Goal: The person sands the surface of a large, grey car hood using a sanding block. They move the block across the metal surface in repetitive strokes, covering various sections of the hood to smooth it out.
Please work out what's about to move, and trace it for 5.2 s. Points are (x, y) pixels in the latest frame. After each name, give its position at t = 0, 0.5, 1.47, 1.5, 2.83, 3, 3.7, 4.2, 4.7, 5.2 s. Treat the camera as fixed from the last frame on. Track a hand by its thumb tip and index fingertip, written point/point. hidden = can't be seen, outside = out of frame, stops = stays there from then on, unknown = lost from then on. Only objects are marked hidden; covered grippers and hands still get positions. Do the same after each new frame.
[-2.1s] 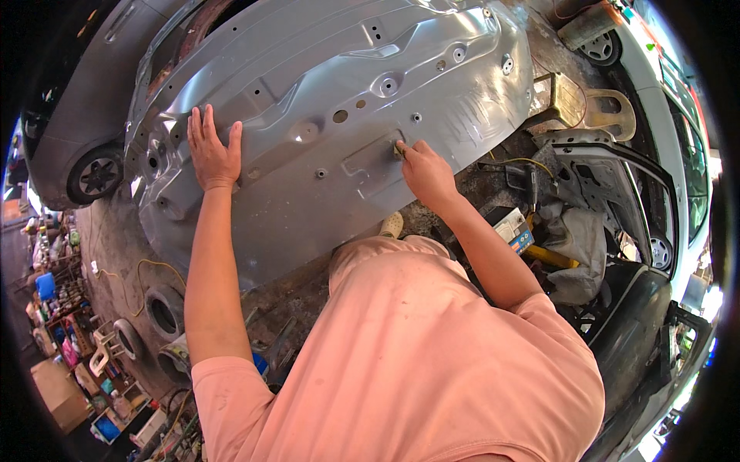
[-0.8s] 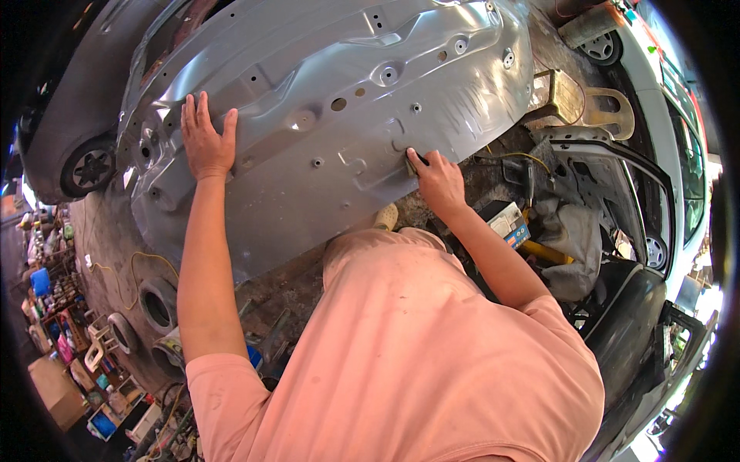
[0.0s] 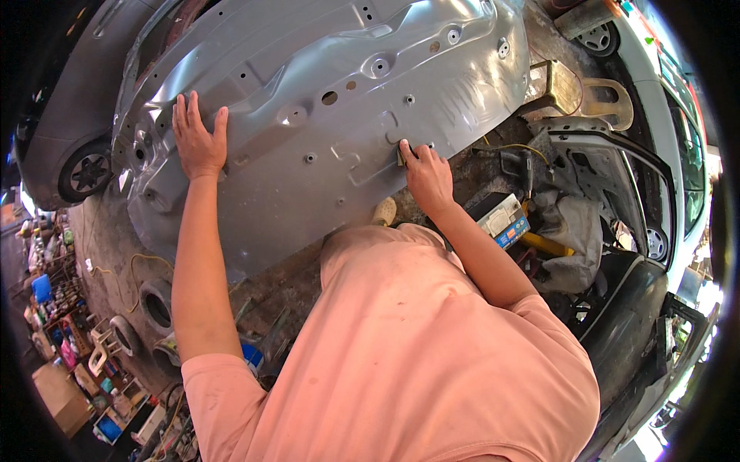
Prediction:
black sanding block: (406, 154) (415, 156) (371, 190) (370, 190) (366, 166) (368, 166) (358, 164) (348, 160) (354, 166) (386, 149)
right hand: (412, 169)/(405, 144) (424, 170)/(411, 150) (379, 204)/(362, 185) (378, 204)/(361, 184) (379, 176)/(360, 154) (380, 176)/(360, 154) (370, 173)/(347, 159) (364, 170)/(340, 152) (374, 170)/(356, 148) (390, 170)/(379, 142)

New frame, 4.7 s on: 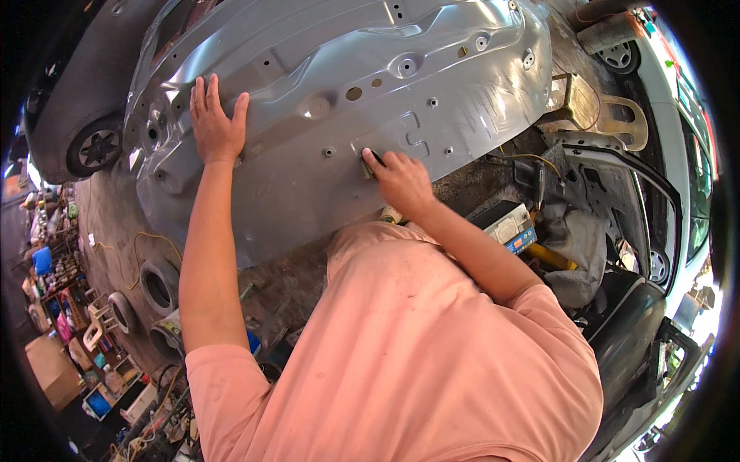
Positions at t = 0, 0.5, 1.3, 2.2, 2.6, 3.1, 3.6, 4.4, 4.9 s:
black sanding block: (371, 163) (404, 149) (382, 162) (424, 184) (427, 156) (392, 166) (433, 159) (406, 169) (393, 173)
right hand: (391, 169)/(374, 146) (407, 171)/(398, 142) (390, 177)/(398, 150) (422, 166)/(419, 163) (414, 142)/(418, 148) (390, 155)/(394, 158) (418, 149)/(421, 155) (399, 159)/(405, 162) (388, 157)/(391, 161)

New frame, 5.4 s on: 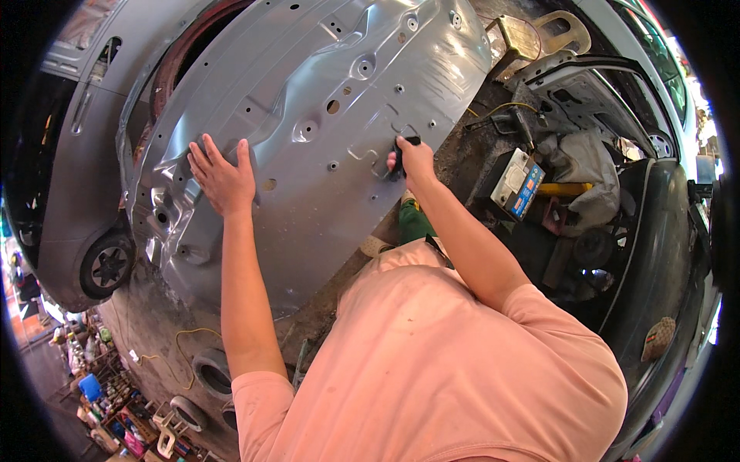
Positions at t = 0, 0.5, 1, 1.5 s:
right hand: (397, 135)/(397, 140) (382, 139)/(384, 143) (384, 143)/(387, 145) (385, 156)/(390, 158)

